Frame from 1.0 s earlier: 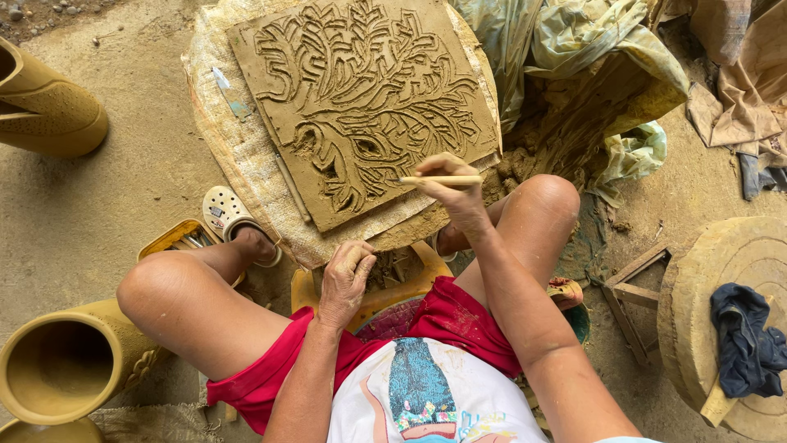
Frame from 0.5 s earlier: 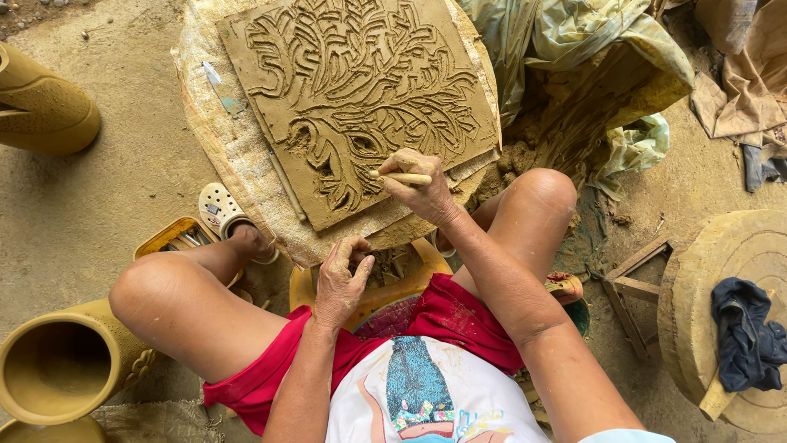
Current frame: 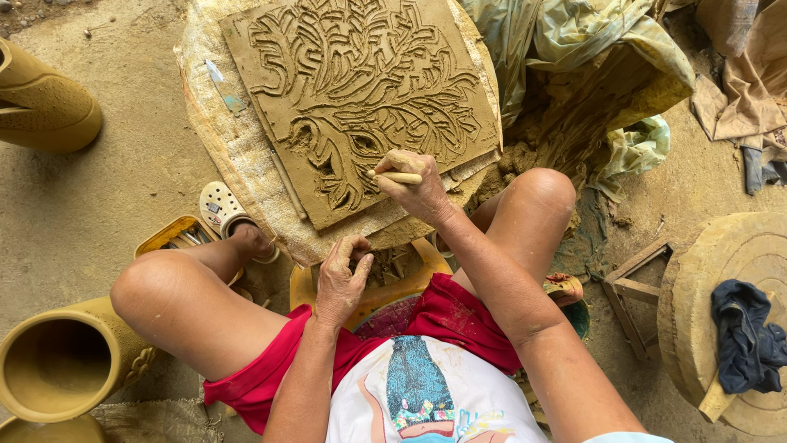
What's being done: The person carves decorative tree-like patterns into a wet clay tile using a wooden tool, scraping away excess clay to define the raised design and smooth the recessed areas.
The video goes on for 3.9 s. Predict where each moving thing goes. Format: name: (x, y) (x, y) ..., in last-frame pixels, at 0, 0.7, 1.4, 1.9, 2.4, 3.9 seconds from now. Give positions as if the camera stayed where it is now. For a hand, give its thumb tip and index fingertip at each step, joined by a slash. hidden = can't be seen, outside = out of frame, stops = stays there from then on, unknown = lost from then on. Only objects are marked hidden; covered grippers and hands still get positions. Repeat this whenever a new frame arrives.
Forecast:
wooden carving tool: (395, 177) (390, 165) (399, 171) (407, 178) (384, 220) (376, 211)
right hand: (379, 177)/(382, 174) (376, 170)/(379, 168) (385, 177)/(390, 175) (392, 169)/(396, 177) (368, 205)/(372, 194) (366, 199)/(370, 192)

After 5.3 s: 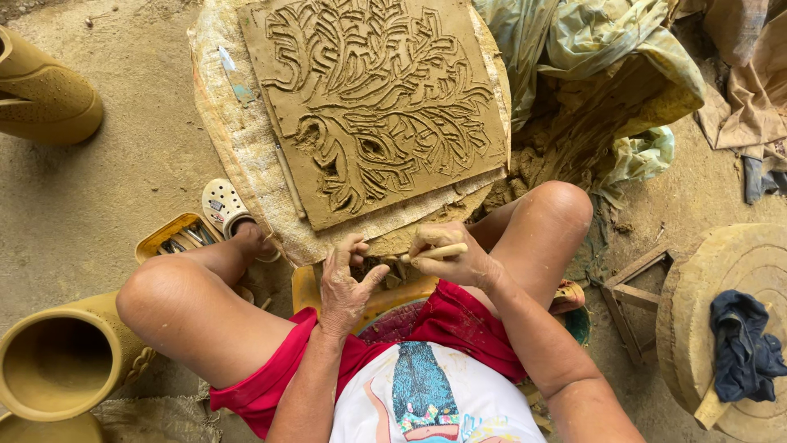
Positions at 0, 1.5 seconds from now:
wooden carving tool: (435, 252) (523, 205)
carved clay tile: (373, 101) (394, 124)
sack-covered round turntable: (350, 119) (373, 140)
left hand: (387, 270)/(364, 241) (368, 288)/(358, 288)
right hand: (416, 259)/(419, 255) (529, 198)/(517, 191)

